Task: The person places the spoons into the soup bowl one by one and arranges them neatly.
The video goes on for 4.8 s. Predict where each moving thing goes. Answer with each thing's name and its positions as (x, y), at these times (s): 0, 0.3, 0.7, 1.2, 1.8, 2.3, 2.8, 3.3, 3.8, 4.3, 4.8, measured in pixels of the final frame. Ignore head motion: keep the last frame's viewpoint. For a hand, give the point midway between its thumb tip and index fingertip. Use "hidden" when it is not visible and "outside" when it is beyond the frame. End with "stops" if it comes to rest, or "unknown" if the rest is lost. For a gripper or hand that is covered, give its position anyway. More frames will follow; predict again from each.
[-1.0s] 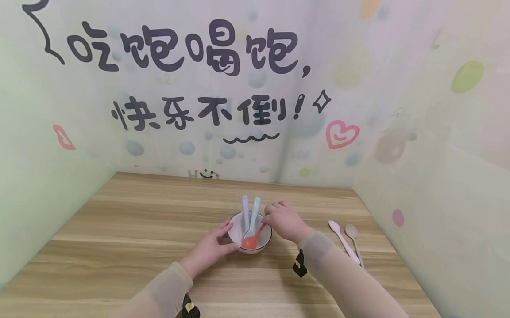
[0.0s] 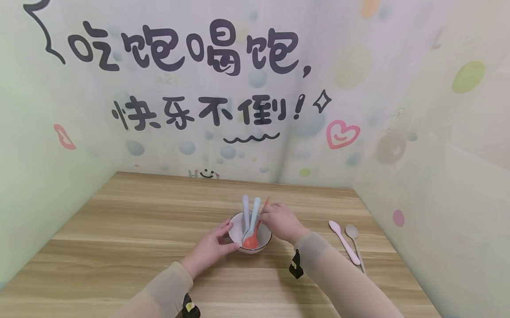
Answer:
right hand: (260, 221) (259, 221) (258, 221) (260, 221) (270, 217) (285, 216) (305, 224) (321, 228) (336, 234) (339, 238) (340, 241)

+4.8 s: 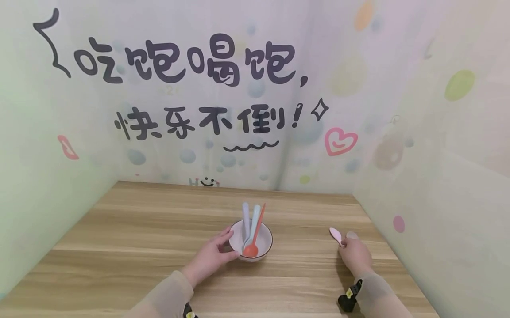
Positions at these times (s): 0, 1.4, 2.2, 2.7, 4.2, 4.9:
pink spoon: (342, 244) (329, 246) (313, 248) (304, 252) (295, 254) (301, 253)
right hand: (340, 246) (328, 248) (311, 249) (300, 252) (292, 259) (299, 254)

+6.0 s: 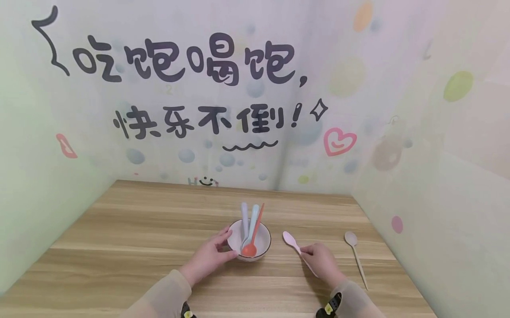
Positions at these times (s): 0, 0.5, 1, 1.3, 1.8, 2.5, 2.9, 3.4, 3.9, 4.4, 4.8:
pink spoon: (300, 253) (300, 252) (301, 252) (300, 252) (300, 251) (301, 243) (300, 234) (294, 230) (280, 233) (270, 235) (265, 237)
right hand: (300, 252) (298, 255) (299, 256) (299, 256) (299, 254) (301, 246) (300, 239) (294, 235) (285, 237) (277, 237) (272, 236)

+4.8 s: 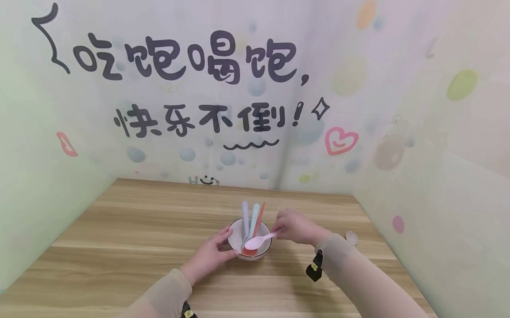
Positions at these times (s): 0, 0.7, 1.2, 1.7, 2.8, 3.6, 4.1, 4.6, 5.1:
pink spoon: (266, 237) (265, 238) (263, 238) (262, 237) (259, 234) stops
right hand: (273, 236) (269, 236) (269, 235) (267, 235) (262, 230) (262, 229) (271, 223) (287, 225) (307, 224)

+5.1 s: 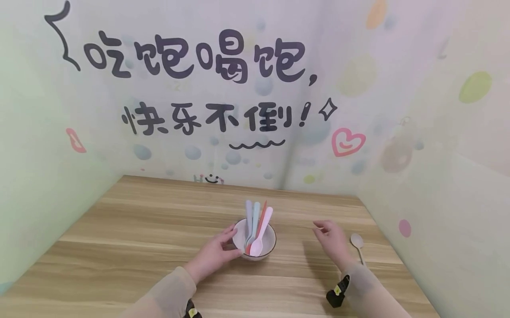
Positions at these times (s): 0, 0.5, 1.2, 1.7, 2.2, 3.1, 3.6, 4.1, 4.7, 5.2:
beige long-handled spoon: (362, 259) (362, 259) (362, 259) (362, 259) (364, 258) (348, 255) (329, 253) (312, 254) stops
right hand: (312, 225) (329, 231) (345, 238) (357, 244) (360, 252) (341, 250) (321, 249) (304, 250) (299, 251) (304, 254)

